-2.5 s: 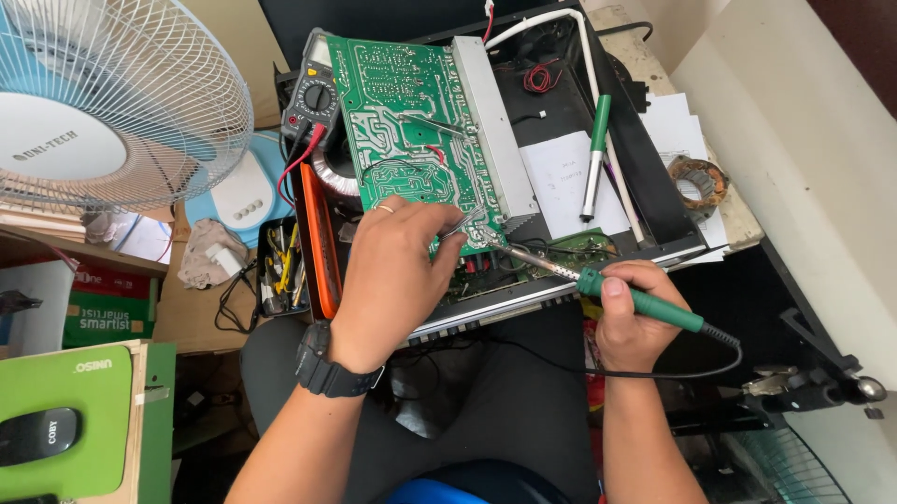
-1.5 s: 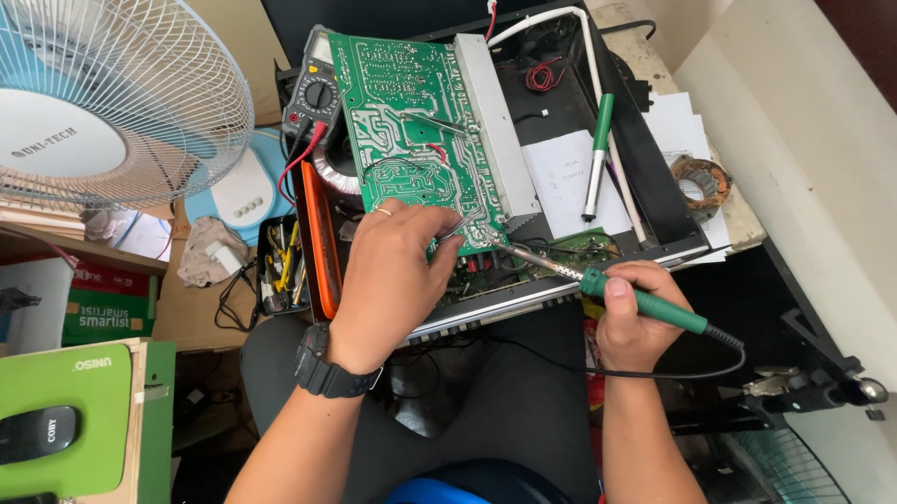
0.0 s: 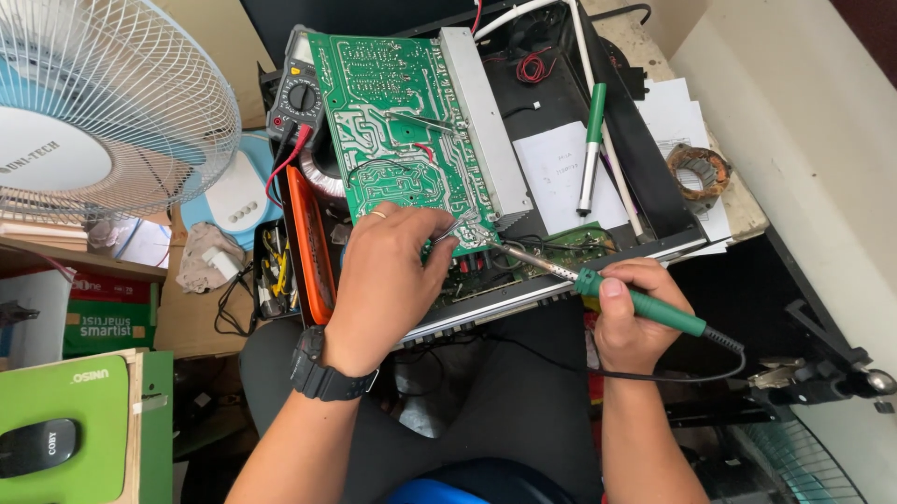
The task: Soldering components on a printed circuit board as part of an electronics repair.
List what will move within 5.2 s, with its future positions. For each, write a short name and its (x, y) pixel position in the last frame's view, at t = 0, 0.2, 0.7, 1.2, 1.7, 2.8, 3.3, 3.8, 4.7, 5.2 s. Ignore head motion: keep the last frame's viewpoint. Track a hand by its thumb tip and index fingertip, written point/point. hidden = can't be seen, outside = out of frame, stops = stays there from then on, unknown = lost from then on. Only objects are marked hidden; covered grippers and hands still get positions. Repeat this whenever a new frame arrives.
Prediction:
green-handled soldering iron: (593, 284) (592, 286) (591, 285) (593, 284) (593, 284) (596, 285) (609, 284) (612, 281) (623, 271) (684, 269)
small bundle of solder wire: (444, 235) (447, 235) (449, 234) (448, 234) (454, 233) (453, 235) (450, 235) (438, 234) (326, 225) (409, 176)
left hand: (447, 241)/(452, 226) (451, 243)/(455, 226) (453, 242)/(458, 224) (451, 242)/(456, 224) (453, 243)/(458, 225) (453, 243)/(458, 229) (450, 243)/(456, 229) (440, 243)/(445, 226) (336, 251)/(311, 212) (399, 201)/(399, 190)
right hand: (609, 274)/(609, 279) (609, 275)/(609, 279) (609, 273)/(608, 277) (611, 273)/(609, 278) (610, 272)/(608, 278) (614, 272)/(612, 278) (632, 275)/(629, 280) (636, 271)/(632, 276) (644, 269)/(645, 267) (714, 281)/(717, 271)

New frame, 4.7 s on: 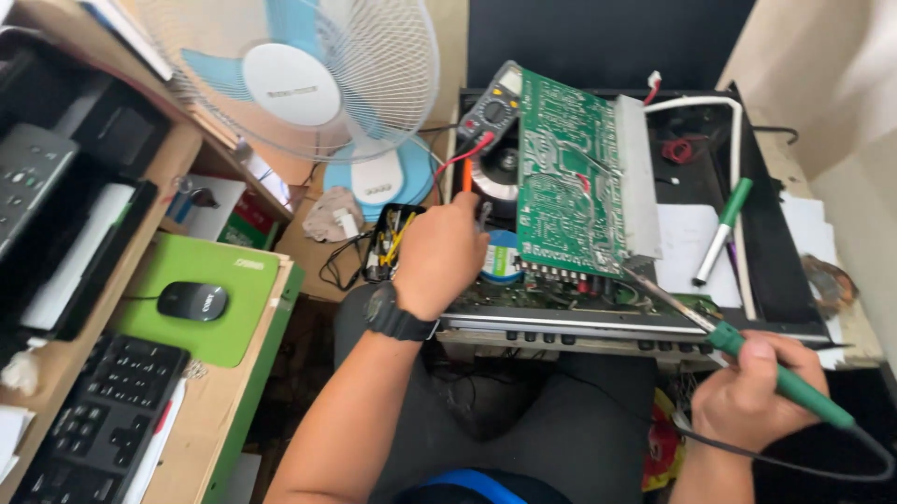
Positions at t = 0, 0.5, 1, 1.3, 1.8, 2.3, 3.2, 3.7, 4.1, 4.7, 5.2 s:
green-handled soldering iron: (730, 340) (799, 353) (838, 379) (803, 366) (745, 346) (725, 336) (721, 338) (727, 337) stops
small bundle of solder wire: (482, 214) (579, 195) (677, 242) stops
left hand: (481, 237)/(472, 200) (565, 210)/(567, 202) (653, 236)/(640, 236) (585, 293)/(584, 298) (592, 302)/(571, 326) (604, 302)/(606, 291) (614, 303)/(604, 297) (647, 316)/(616, 293) (644, 318)/(612, 297) (634, 324)/(610, 302) (628, 329)/(616, 302)
right hand: (756, 343)/(753, 345) (831, 370)/(831, 365) (871, 397)/(857, 388) (839, 381)/(824, 373) (774, 357)/(763, 346) (752, 339)/(742, 335) (746, 335)/(735, 332) (751, 334)/(742, 333) (755, 329)/(745, 329) (753, 327)/(744, 329) (749, 324)/(739, 325)

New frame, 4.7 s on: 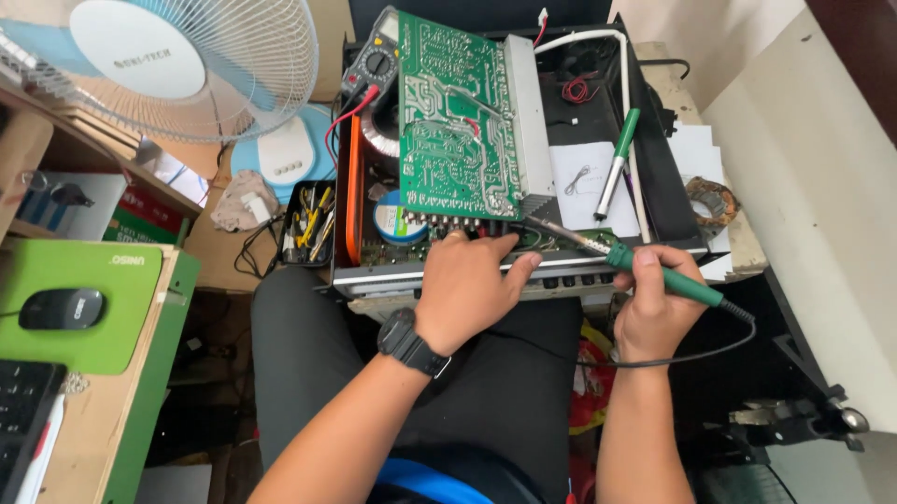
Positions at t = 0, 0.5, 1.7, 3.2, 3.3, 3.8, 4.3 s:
green-handled soldering iron: (624, 259) (621, 259) (613, 257) (611, 255) stops
left hand: (531, 262)/(513, 246) (521, 266)/(513, 243) (498, 234)/(484, 233) (500, 241)/(486, 248) (501, 241)/(489, 248) (505, 241)/(489, 245) (508, 238)/(494, 240)
right hand: (646, 250)/(640, 254) (640, 247)/(634, 250) (632, 248)/(626, 250) (629, 245)/(624, 247) (626, 243)/(624, 244) (619, 244)/(620, 242) (616, 247)/(617, 244)

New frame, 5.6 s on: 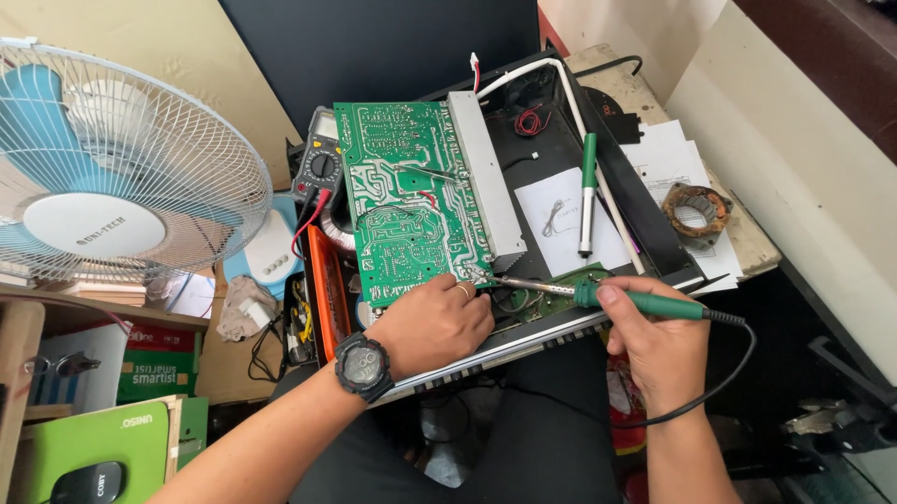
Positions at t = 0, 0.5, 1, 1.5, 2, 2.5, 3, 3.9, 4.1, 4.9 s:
right hand: (599, 287)/(603, 279) (604, 289)/(606, 280) (600, 291)/(605, 282) (602, 292)/(605, 283) (603, 293)/(606, 283) (604, 293)/(606, 283) (602, 293)/(605, 283) (603, 293)/(606, 283) (603, 293)/(606, 284) (617, 292)/(611, 288)

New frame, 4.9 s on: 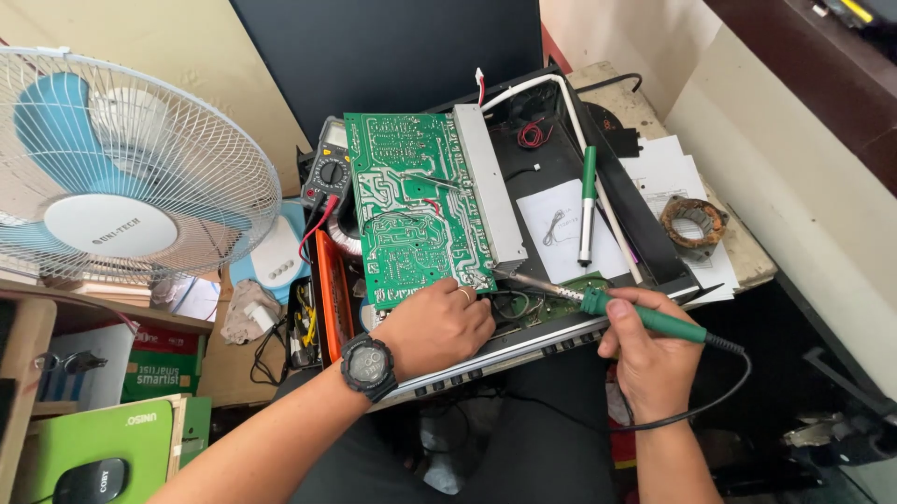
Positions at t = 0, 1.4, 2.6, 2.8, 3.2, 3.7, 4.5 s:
green-handled soldering iron: (598, 304) (597, 305) (656, 305) (683, 309) (733, 312) (707, 329) (634, 276)
left hand: (481, 317)/(472, 328) (481, 316)/(472, 327) (468, 280)/(458, 292) (468, 245)/(455, 252) (521, 234)/(527, 244) (510, 255)/(509, 270) (352, 249)/(352, 249)
right hand: (615, 299)/(610, 296) (613, 300)/(607, 297) (679, 302)/(670, 300) (712, 310)/(704, 304) (761, 325)/(761, 310) (733, 334)/(734, 329) (650, 271)/(657, 271)

